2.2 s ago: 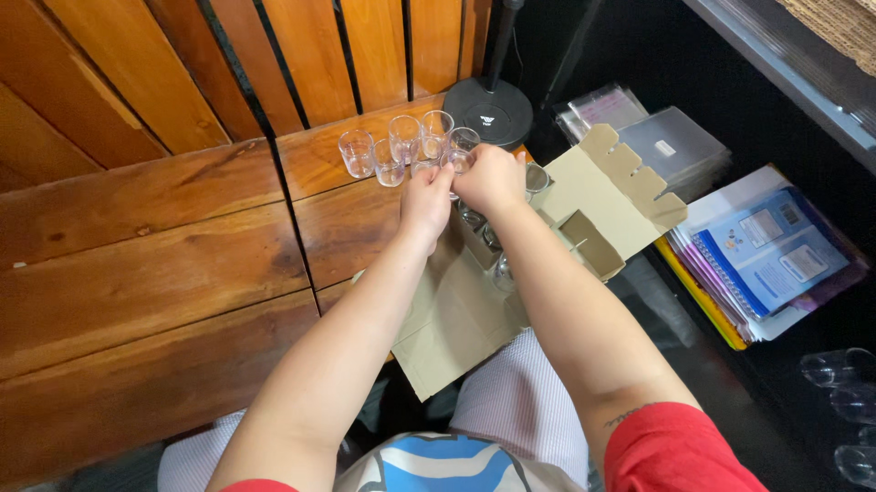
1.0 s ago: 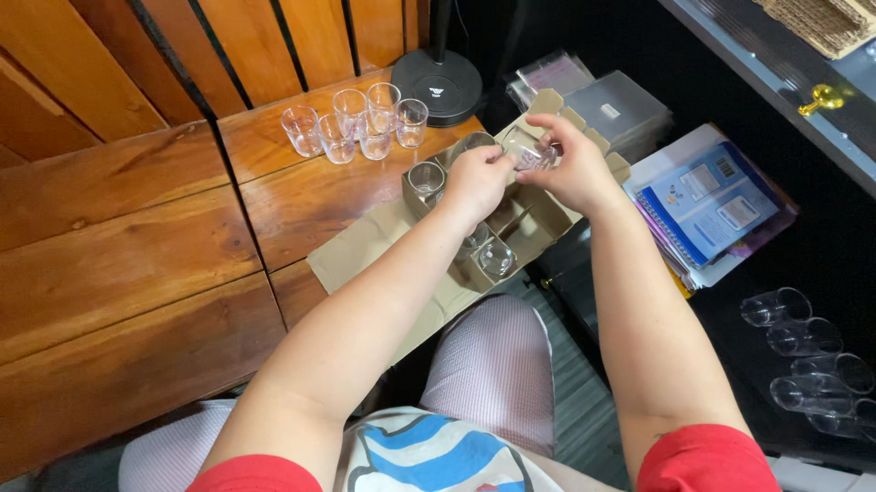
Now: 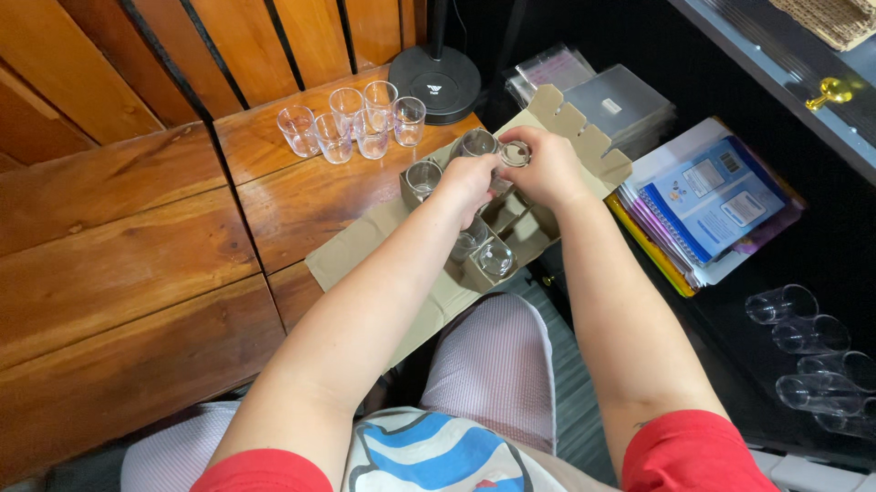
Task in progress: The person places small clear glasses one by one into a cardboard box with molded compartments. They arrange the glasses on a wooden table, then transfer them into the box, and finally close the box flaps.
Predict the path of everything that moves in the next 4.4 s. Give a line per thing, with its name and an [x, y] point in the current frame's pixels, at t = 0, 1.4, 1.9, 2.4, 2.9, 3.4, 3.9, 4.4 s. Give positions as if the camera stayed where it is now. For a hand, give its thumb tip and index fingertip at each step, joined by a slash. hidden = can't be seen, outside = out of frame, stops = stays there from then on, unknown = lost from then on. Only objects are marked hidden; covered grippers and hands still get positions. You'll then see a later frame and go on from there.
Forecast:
small clear glass: [512, 159] [505, 168] [504, 167] [503, 168] [498, 175] stops
small clear glass: [333, 138] [333, 138] [333, 138] [333, 138] [333, 138] [333, 138] [333, 142] [328, 158]
left hand: [501, 162]/[505, 173] [495, 195]/[481, 186] [483, 181]/[483, 186] [476, 195]/[480, 195] [405, 178]/[399, 178] [329, 161]/[315, 141] [342, 159]/[323, 142] [330, 168]/[308, 140]
right hand: [500, 175]/[500, 139] [489, 183]/[504, 142] [496, 180]/[506, 140] [491, 183]/[508, 140] [486, 88]/[491, 79] [339, 155]/[355, 129] [338, 157]/[352, 133] [329, 168]/[340, 128]

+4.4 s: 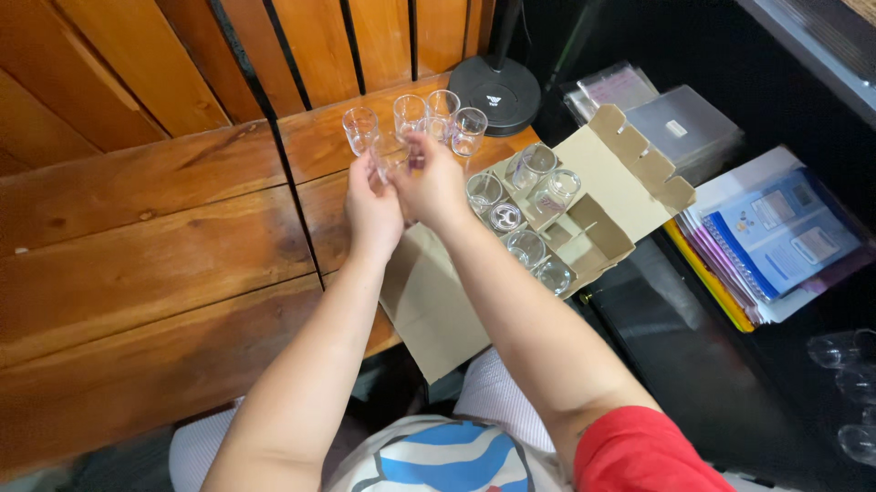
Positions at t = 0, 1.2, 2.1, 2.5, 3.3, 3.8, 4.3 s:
small clear glass: [389, 167] [603, 211] [584, 220] [577, 224] stops
small clear glass: [361, 131] [361, 131] [361, 131] [361, 131] [352, 140] [361, 123] [581, 166]
left hand: [390, 177]/[371, 148] [544, 209]/[544, 214] [540, 219]/[541, 217] [473, 185]/[472, 181] [351, 151]/[329, 126] [381, 147]/[343, 108] [585, 201]/[560, 160]
right hand: [389, 177]/[404, 138] [587, 226]/[608, 188] [571, 226]/[596, 190] [501, 155]/[522, 129] [344, 167]/[378, 128] [363, 151]/[387, 113] [567, 196]/[614, 141]

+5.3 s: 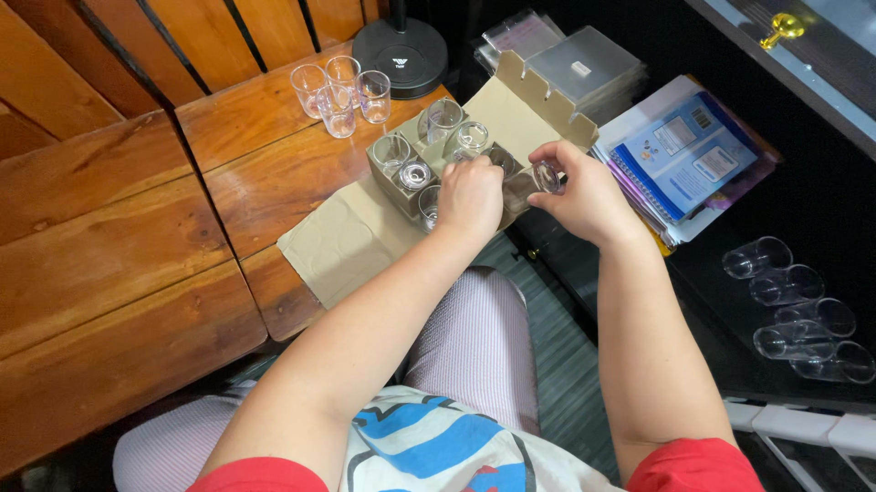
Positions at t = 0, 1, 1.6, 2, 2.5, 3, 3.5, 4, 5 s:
cardboard box with dividers: [449, 180] [448, 182] [446, 185] [445, 184] [444, 187] [445, 183] [445, 183] [446, 184] [447, 198]
small clear glass: [546, 175] [516, 192] [508, 198] [508, 198] [508, 198] [508, 198] [508, 198] [508, 198] hidden
left hand: [495, 179]/[494, 191] [483, 195]/[481, 186] [483, 199]/[476, 198] [443, 156]/[435, 138] [426, 207]/[386, 192] [432, 205]/[390, 191] [401, 194]/[367, 175] [426, 187]/[383, 160] [436, 149]/[438, 144]
right hand: [533, 203]/[532, 157] [511, 181]/[519, 143] [515, 172]/[503, 156] [549, 165]/[539, 147] [552, 152]/[513, 147] [547, 152]/[503, 151] [571, 142]/[579, 136] [574, 140]/[581, 135] [503, 202]/[515, 178]

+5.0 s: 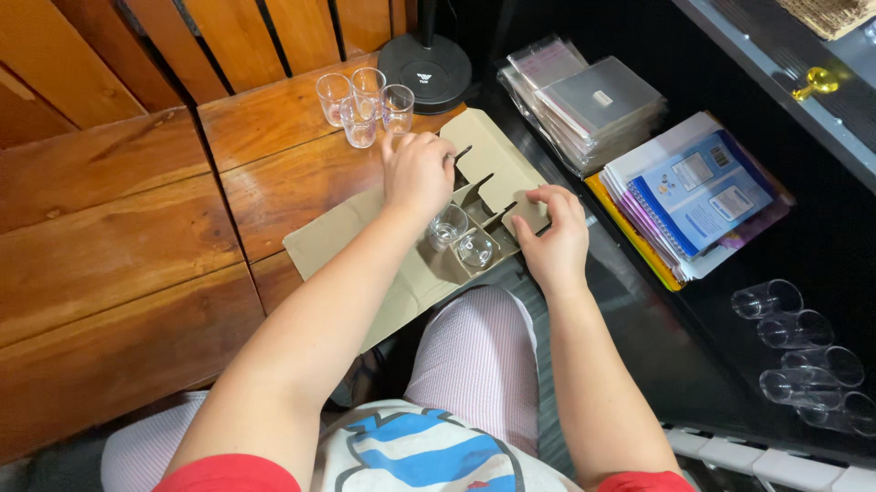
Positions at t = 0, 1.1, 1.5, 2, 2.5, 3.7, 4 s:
left hand: [453, 162]/[455, 157] [474, 178]/[463, 151] [471, 180]/[459, 154] [471, 184]/[462, 166] [481, 194]/[483, 182] [483, 201]/[508, 164] [491, 204]/[508, 176]
right hand: [517, 220]/[530, 197] [514, 214]/[540, 181] [496, 201]/[534, 177] [494, 207]/[527, 180] [502, 208]/[526, 188] [512, 224]/[520, 190] [512, 224]/[517, 191]

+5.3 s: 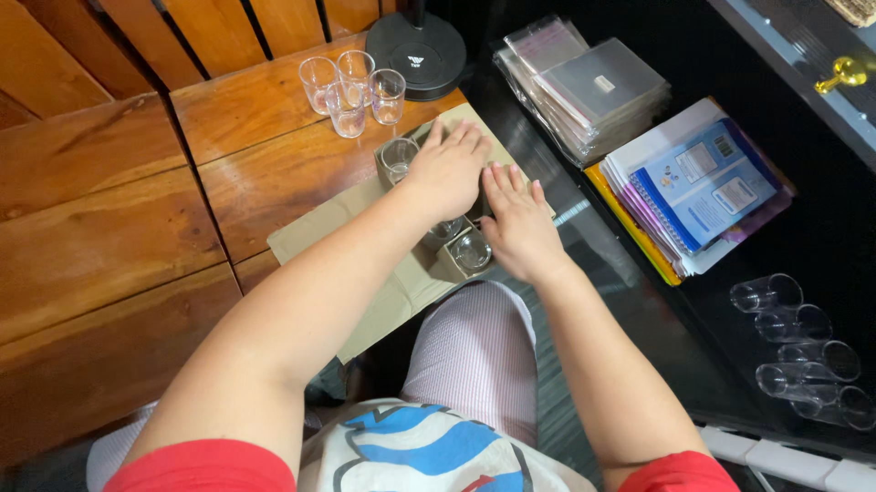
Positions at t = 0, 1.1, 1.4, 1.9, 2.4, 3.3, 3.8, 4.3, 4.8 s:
cardboard box with dividers: [454, 210] [440, 197] [432, 194] [436, 202] [436, 203] [434, 200] [437, 200] stops
left hand: [483, 175]/[488, 140] [501, 270]/[484, 193] [498, 267]/[482, 191] [447, 131]/[443, 141] [444, 150]/[440, 148] [392, 155]/[365, 150] [409, 163]/[367, 149] [390, 169]/[368, 155] [410, 173]/[373, 157]
right hand: [483, 221]/[487, 171] [501, 203]/[515, 174] [496, 182]/[504, 172] [460, 152]/[453, 118] [457, 156]/[445, 124] [439, 159]/[446, 120] [433, 166]/[445, 118] [446, 148]/[460, 101] [435, 160]/[452, 117]

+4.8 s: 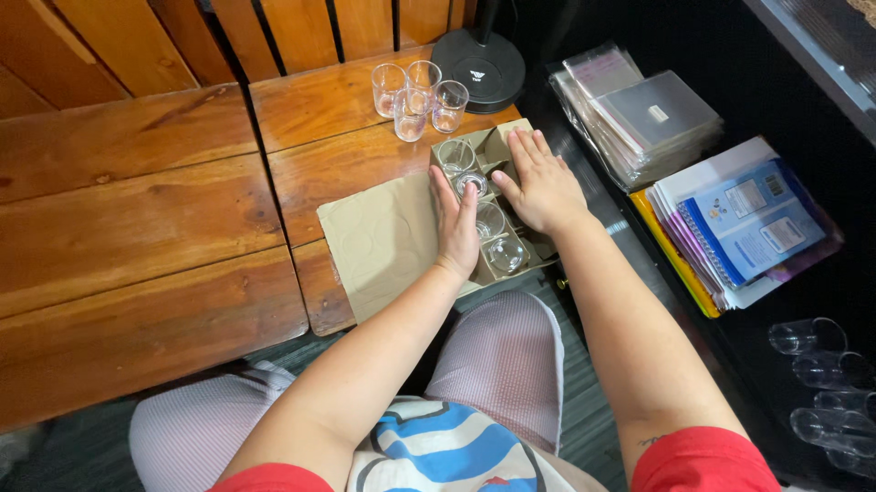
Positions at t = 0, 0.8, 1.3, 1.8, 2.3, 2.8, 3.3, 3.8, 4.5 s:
small clear glass: [409, 116] [409, 116] [406, 110] [416, 79] [512, 102] [517, 128] [501, 128] [499, 128] [492, 138]
left hand: [469, 184]/[433, 167] [399, 123]/[389, 111] [415, 131]/[397, 105] [440, 98]/[408, 84] [516, 113]/[476, 89] [500, 148]/[490, 116] [484, 161]/[474, 146] [482, 161]/[470, 135] [480, 163]/[468, 139]
right hand: [492, 175]/[510, 136] [446, 115]/[450, 104] [410, 124]/[422, 93] [431, 96]/[438, 56] [509, 132]/[528, 89] [518, 143]/[531, 102] [498, 139]/[493, 102] [499, 138]/[496, 105] [493, 145]/[491, 113]

